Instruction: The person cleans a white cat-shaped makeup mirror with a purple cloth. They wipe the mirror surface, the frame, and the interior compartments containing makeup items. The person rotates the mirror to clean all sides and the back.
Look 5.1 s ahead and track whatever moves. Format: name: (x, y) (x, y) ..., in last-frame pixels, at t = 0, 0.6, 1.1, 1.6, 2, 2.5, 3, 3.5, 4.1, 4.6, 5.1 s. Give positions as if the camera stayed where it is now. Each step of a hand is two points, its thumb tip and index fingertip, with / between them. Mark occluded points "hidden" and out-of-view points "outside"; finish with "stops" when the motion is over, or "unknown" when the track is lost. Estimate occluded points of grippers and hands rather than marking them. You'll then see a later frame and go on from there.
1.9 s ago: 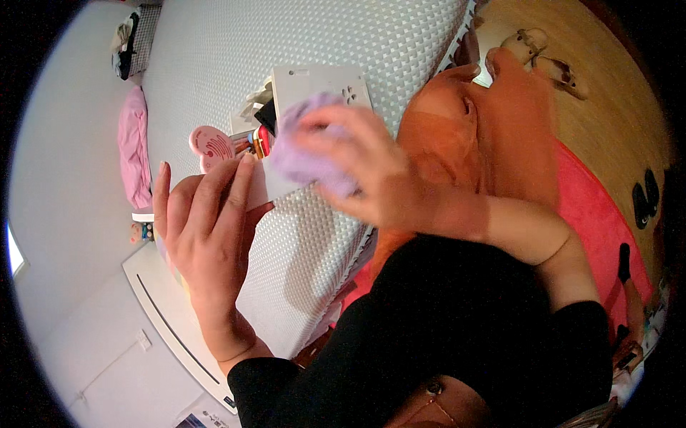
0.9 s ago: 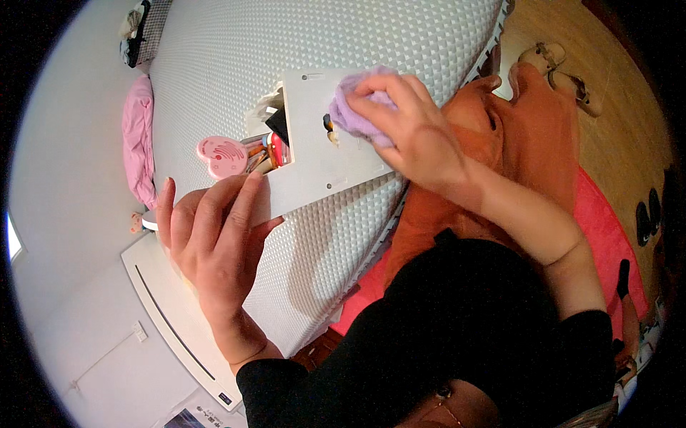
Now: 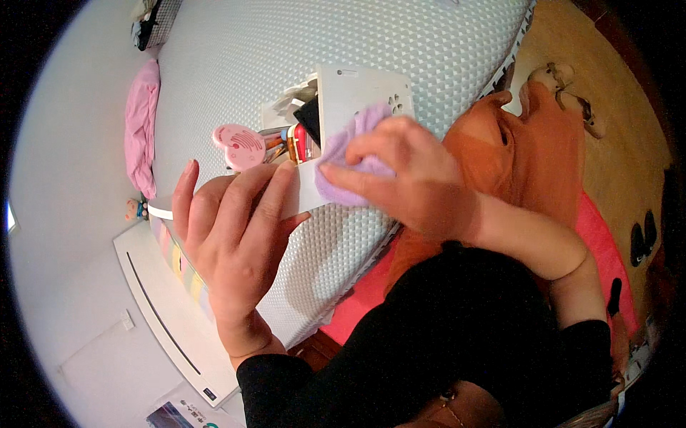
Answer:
white makeup organizer with mirror: (327, 134) (332, 147) (330, 148) (316, 138) (309, 136) (304, 135) (338, 128) (317, 131) (345, 135) (345, 135) (352, 129)
purple cloth: (352, 160) (339, 80) (334, 97) (384, 138) (385, 91) (404, 164) (408, 150) (482, 180) (423, 207) (355, 207) (365, 186)
left hand: (305, 208)/(284, 166) (312, 208)/(293, 167) (314, 217)/(291, 170) (291, 207)/(263, 162) (285, 208)/(257, 164) (279, 205)/(252, 162) (316, 188)/(309, 151) (429, 194)/(431, 165) (401, 223)/(404, 202) (312, 194)/(316, 175) (331, 172)/(329, 147)
right hand: (365, 186)/(335, 175) (341, 100)/(328, 90) (341, 114)/(317, 104) (395, 162)/(366, 135) (396, 105)/(370, 80) (418, 178)/(394, 149) (420, 162)/(394, 129) (464, 150)/(456, 123) (441, 217)/(440, 169) (450, 169)/(464, 120) (444, 147)/(437, 121)

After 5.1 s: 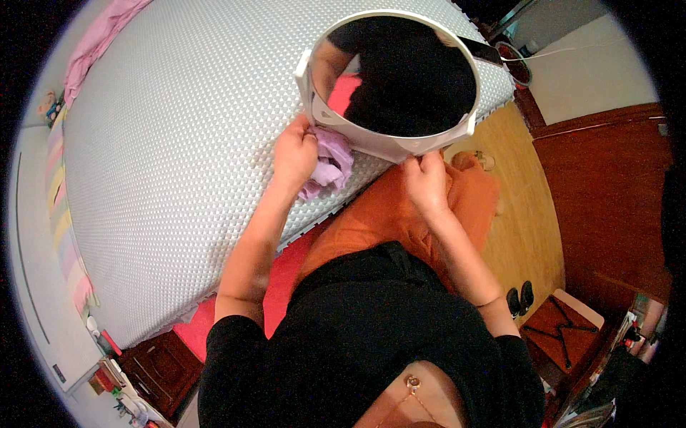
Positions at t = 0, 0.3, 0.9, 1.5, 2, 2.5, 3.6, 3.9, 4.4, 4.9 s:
white makeup organizer with mirror: (389, 102) (410, 88) (410, 80) (410, 81) (410, 81) (414, 74) (445, 55) (445, 54) (445, 63) (412, 82)
purple cloth: (329, 163) (360, 171) (392, 168) (377, 178) (384, 176) (394, 105) (437, 89) (430, 94) (418, 107) (381, 170)
left hand: (308, 136)/(317, 115) (339, 153)/(336, 114) (379, 156)/(377, 119) (361, 168)/(364, 150) (377, 189)/(374, 144) (403, 133)/(409, 112) (437, 97)/(421, 61) (434, 90)/(420, 58) (405, 91)/(413, 54) (391, 191)/(379, 133)
right hand: (410, 158)/(412, 139) (438, 118)/(438, 111) (448, 82)/(443, 76) (378, 210)/(383, 158) (396, 185)/(390, 167) (413, 162)/(419, 125) (401, 170)/(409, 136) (402, 168)/(410, 133) (401, 166)/(407, 140) (402, 183)/(397, 161)

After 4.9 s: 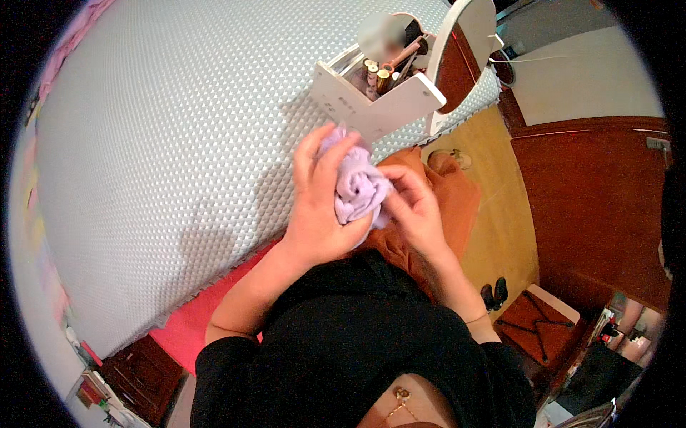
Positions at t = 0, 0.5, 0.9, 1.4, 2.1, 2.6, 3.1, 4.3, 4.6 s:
purple cloth: (357, 182) (374, 168) (366, 118) (317, 103) (350, 113) (327, 104) (352, 117) (364, 130) (359, 131)
left hand: (368, 205)/(358, 143) (366, 184)/(376, 145) (387, 157)/(402, 134) (315, 122)/(298, 71) (346, 132)/(351, 91) (323, 120)/(317, 77) (339, 136)/(359, 97) (354, 145)/(360, 98) (356, 146)/(366, 105)
right hand: (379, 194)/(374, 169) (446, 149)/(443, 103) (442, 127)/(430, 80) (433, 134)/(436, 92) (428, 130)/(431, 90) (427, 133)/(433, 94) (426, 134)/(434, 95) (428, 136)/(433, 96) (441, 139)/(443, 100)

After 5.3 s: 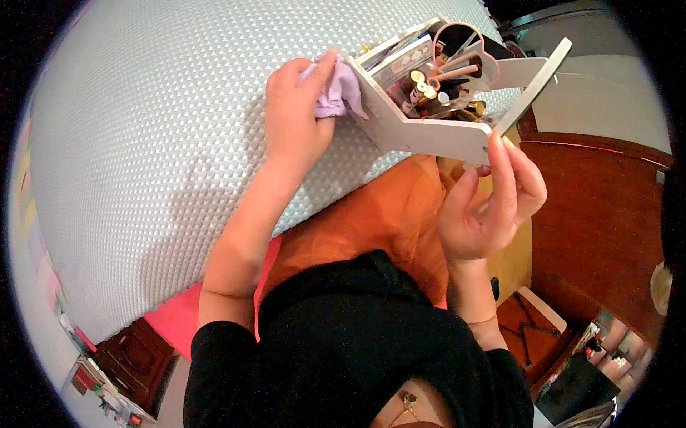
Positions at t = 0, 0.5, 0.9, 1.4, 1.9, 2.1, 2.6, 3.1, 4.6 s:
white makeup organizer with mirror: (434, 98) (434, 98) (433, 93) (431, 93) (430, 89) (429, 92) (431, 91) (435, 92) (369, 36)
purple cloth: (338, 91) (341, 65) (358, 89) (351, 88) (388, 127) (391, 143) (354, 106) (356, 103) (385, 149)
left hand: (321, 103)/(341, 52) (328, 72)/(352, 40) (339, 118)/(367, 63) (338, 110)/(358, 61) (381, 154)/(390, 105) (383, 170)/(393, 132) (363, 127)/(358, 94) (366, 134)/(354, 89) (313, 60)/(320, 48)
right hand: (474, 166)/(491, 130) (469, 165)/(488, 128) (460, 159)/(473, 120) (463, 158)/(480, 118) (469, 154)/(487, 111) (474, 156)/(494, 116) (476, 156)/(497, 117) (469, 153)/(486, 113) (379, 155)/(402, 134)

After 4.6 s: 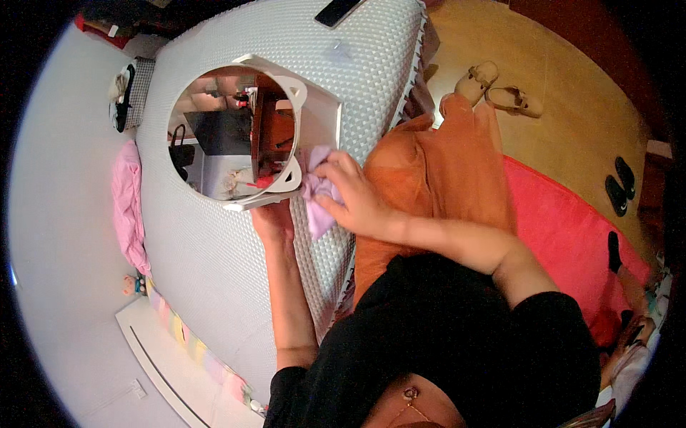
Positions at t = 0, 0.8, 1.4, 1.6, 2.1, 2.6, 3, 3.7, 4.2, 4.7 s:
white makeup organizer with mirror: (263, 134) (270, 116) (298, 113) (299, 107) (315, 114) (311, 116) (284, 117) (288, 134) stops
purple cloth: (319, 193) (321, 164) (366, 145) (366, 115) (393, 88) (377, 151) (361, 86) (418, 119) (429, 173) (434, 188)
pink heart-shaped hand mirror: hidden hidden (254, 128) (266, 131) (292, 121) (290, 120) (270, 108) (284, 133) (286, 131) (279, 126)
left hand: (247, 188)/(255, 168) (243, 159)/(254, 143) (290, 186)/(277, 154) (312, 181)/(288, 166) (299, 213)/(289, 198) (246, 142)/(279, 128) (246, 172)/(264, 145) (267, 208)/(239, 192) (279, 146)/(251, 124) (268, 133)/(252, 126)
right hand: (322, 198)/(319, 174) (316, 196)/(316, 145) (367, 127)/(331, 110) (356, 103)/(321, 92) (400, 85)/(381, 56) (378, 147)/(371, 107) (358, 97)/(331, 65) (422, 117)/(410, 84) (431, 175)/(422, 141) (437, 194)/(429, 162)

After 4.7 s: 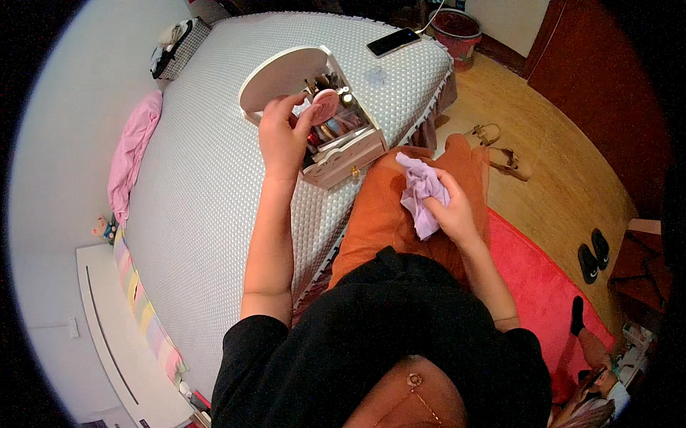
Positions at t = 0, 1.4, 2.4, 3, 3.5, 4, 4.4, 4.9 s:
purple cloth: (422, 193) (394, 161) (391, 177) (392, 180) (392, 183) (393, 186) stops
left hand: (314, 107)/(303, 98) (302, 161)/(284, 153) (314, 151)/(299, 135) (312, 164)/(296, 138) (311, 162)/(307, 146) (314, 151)/(305, 133) (312, 147)/(301, 130) (307, 162)/(300, 128)
right hand: (424, 197)/(423, 172) (398, 173)/(394, 145) (395, 189)/(390, 161) (397, 191)/(392, 163) (396, 194)/(392, 166) (396, 198)/(391, 170) stops

